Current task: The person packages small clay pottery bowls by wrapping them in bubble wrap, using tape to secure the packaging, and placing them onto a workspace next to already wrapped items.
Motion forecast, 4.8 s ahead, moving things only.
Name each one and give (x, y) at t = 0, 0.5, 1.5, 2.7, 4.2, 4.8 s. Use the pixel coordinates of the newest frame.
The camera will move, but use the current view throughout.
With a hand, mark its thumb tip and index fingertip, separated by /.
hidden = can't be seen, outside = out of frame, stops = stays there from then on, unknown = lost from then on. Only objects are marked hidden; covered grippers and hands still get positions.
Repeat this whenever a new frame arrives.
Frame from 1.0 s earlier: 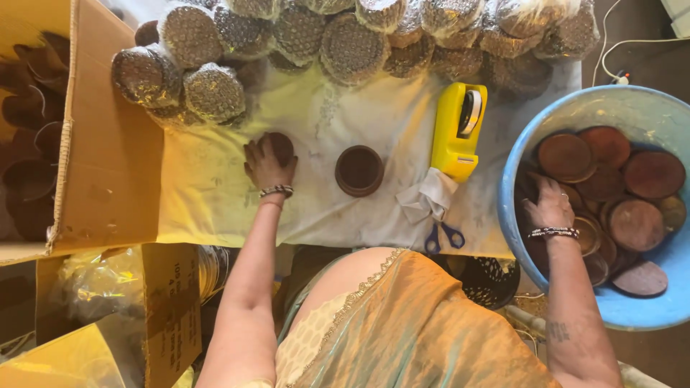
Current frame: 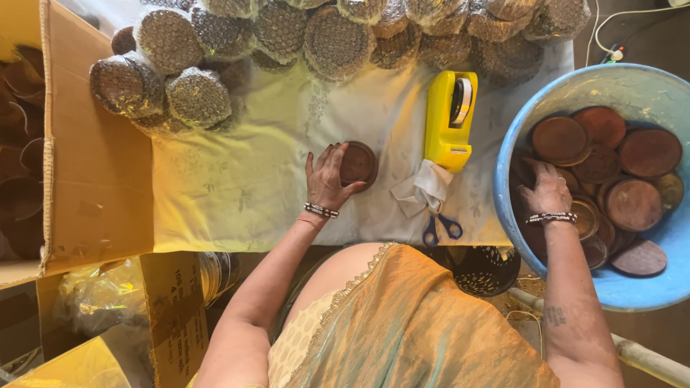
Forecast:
round brown clay lid: (355, 163) (358, 163) (359, 161) (309, 145) (272, 156) (272, 156)
small brown clay bowl: (356, 169) (356, 169) (356, 169) (356, 169) hidden (348, 151)
white wiping cloth: (423, 189) (423, 189) (423, 189) (425, 186) (353, 149) (357, 106)
left hand: (365, 185)/(344, 143) (368, 184)/(349, 145) (371, 176)/(369, 146) (332, 151)/(302, 124) (312, 136)/(350, 153) (330, 108)/(351, 139)
right hand: (521, 192)/(529, 159) (521, 192)/(529, 159) (520, 192)/(530, 160) (393, 214)/(393, 187) (336, 170)/(329, 141) (355, 120)/(355, 96)

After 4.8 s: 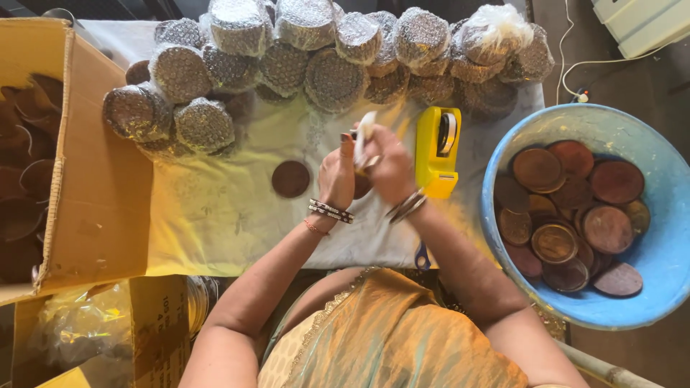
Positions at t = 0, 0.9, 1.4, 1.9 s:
small brown clay bowl: (359, 176) hidden hidden (349, 162)
white wiping cloth: (365, 136) (365, 122) (360, 115) (359, 115)
left hand: (344, 137)/(359, 165) (313, 96)/(357, 110) (317, 101)/(345, 137) (336, 113)/(341, 152)
right hand: (365, 148)/(365, 127) (338, 142)/(339, 113) (349, 124)/(347, 103) (365, 121)/(349, 114)

